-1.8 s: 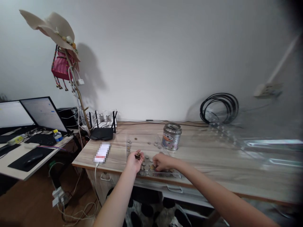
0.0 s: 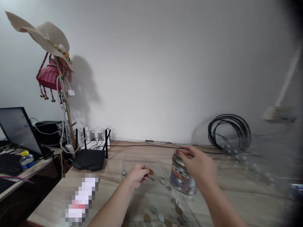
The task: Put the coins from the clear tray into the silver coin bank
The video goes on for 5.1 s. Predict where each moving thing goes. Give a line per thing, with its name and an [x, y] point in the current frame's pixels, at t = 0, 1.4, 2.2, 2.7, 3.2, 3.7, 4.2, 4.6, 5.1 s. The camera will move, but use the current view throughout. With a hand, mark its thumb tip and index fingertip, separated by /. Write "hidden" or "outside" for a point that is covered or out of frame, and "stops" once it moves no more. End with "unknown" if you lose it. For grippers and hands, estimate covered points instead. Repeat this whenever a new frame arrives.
bronze coin: [151, 173] [187, 156] hidden hidden hidden hidden hidden hidden hidden
silver coin: hidden hidden [150, 165] [187, 155] hidden hidden hidden hidden hidden
small coin: hidden hidden hidden hidden hidden hidden [148, 167] [149, 167] [187, 156]
left hand: [152, 170]/[150, 172] [148, 171]/[150, 170] [150, 165]/[150, 171] [149, 170]/[150, 172] [148, 167]/[150, 164] [145, 169]/[149, 168] [150, 170]/[151, 166] [155, 171]/[154, 163] [147, 173]/[150, 167]
right hand: [176, 153]/[176, 152] [188, 157]/[187, 157] [148, 166]/[146, 168] [189, 154]/[189, 155] [162, 159]/[158, 156] [174, 155]/[173, 153] [187, 154]/[186, 154] [152, 167]/[148, 169] [188, 156]/[188, 155]

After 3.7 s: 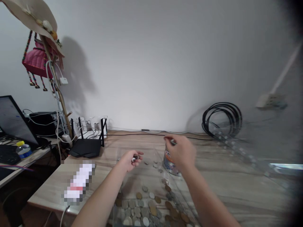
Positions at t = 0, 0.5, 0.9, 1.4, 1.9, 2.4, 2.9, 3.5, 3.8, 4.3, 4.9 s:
handful of coins: [135, 158] [139, 160] [141, 161] [138, 160] [141, 161] [137, 163] [138, 160] [134, 158] [136, 160] [138, 159] hidden
small coin: hidden [142, 152] [143, 152] [179, 141] hidden hidden hidden hidden hidden hidden hidden
small coin: hidden hidden hidden hidden [144, 153] [178, 142] hidden hidden hidden hidden hidden
left hand: [139, 155]/[143, 154] [144, 155]/[145, 152] [148, 156]/[148, 149] [141, 158]/[144, 153] [146, 154]/[147, 148] [142, 158]/[143, 152] [142, 150]/[146, 151] [137, 154]/[138, 152] [135, 149]/[140, 151] [140, 154]/[144, 153] [132, 143]/[142, 147]
right hand: [167, 140]/[166, 139] [179, 139]/[178, 140] [145, 152]/[142, 154] [181, 141]/[180, 141] [146, 151]/[142, 152] [180, 141]/[180, 140] [141, 155]/[140, 159] [180, 139]/[181, 140] [142, 158]/[139, 158] [177, 140]/[178, 140] [142, 158]/[139, 157]

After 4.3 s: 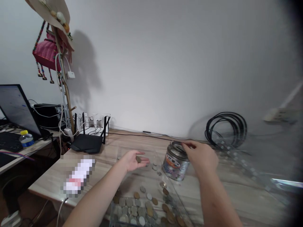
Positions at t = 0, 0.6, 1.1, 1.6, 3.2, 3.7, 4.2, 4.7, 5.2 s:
small coin: hidden [141, 158] [183, 147] hidden hidden hidden hidden hidden hidden
left hand: [142, 154]/[145, 154] [135, 143]/[144, 148] [136, 146]/[141, 148] [144, 175]/[143, 163] unknown
right hand: [180, 144]/[181, 145] [143, 158]/[140, 157] [185, 147]/[185, 147] [143, 168]/[139, 163] outside/[166, 222] [175, 226]/[173, 226] [162, 218]/[165, 217] [169, 213]/[171, 211] [147, 187]/[144, 181]

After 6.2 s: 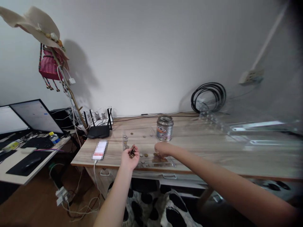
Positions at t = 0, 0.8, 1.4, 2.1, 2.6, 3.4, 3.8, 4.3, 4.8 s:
handful of coins: [132, 153] [136, 154] [138, 151] [135, 132] [137, 134] stops
bronze coin: hidden hidden hidden hidden [139, 131] [167, 118] hidden hidden hidden
silver coin: hidden hidden hidden hidden hidden hidden [142, 133] [141, 130] [166, 118]
left hand: [132, 150]/[133, 145] [135, 150]/[136, 147] [137, 148]/[138, 145] [137, 128]/[138, 129] [140, 131]/[141, 132] [141, 132]/[141, 133] [143, 133]/[142, 135] [143, 130]/[142, 134] [140, 133]/[142, 133]

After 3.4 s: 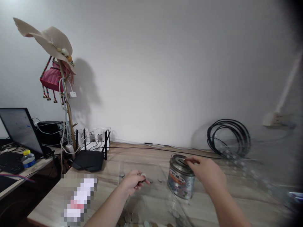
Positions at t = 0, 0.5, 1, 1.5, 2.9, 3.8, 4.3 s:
silver coin: hidden [148, 179] [147, 174] [184, 161] hidden hidden hidden
small coin: hidden hidden hidden hidden [147, 177] [183, 160] hidden
left hand: [147, 177]/[145, 177] [150, 180]/[148, 183] [150, 176]/[148, 180] [144, 179]/[148, 177] [149, 176]/[148, 178] [145, 181]/[148, 174] [145, 173]/[143, 166]
right hand: [188, 160]/[187, 161] [184, 159]/[182, 158] [147, 173]/[143, 173] [188, 161]/[184, 160] [184, 157]/[183, 156] [186, 160]/[185, 161] [145, 174]/[142, 173]

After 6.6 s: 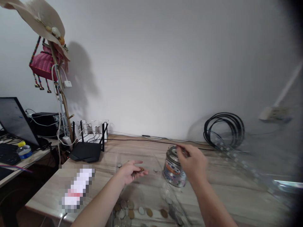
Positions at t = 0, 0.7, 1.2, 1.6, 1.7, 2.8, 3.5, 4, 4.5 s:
handful of coins: [138, 172] [137, 173] [137, 170] [137, 172] [136, 175] [134, 174] [135, 177] [134, 177] [132, 176]
left hand: [142, 169]/[142, 163] [141, 164]/[144, 166] [135, 155]/[144, 162] [135, 154]/[147, 163] [136, 155]/[148, 165] [131, 156]/[141, 161] [136, 158]/[143, 167] [131, 157]/[141, 162] [128, 156]/[138, 160]
right hand: [177, 148]/[176, 145] [181, 150]/[181, 150] [145, 167]/[141, 169] [143, 167]/[139, 169] [155, 157]/[151, 155] [137, 178]/[134, 176] [137, 176]/[134, 179] [183, 152]/[183, 153] [136, 179]/[132, 179]

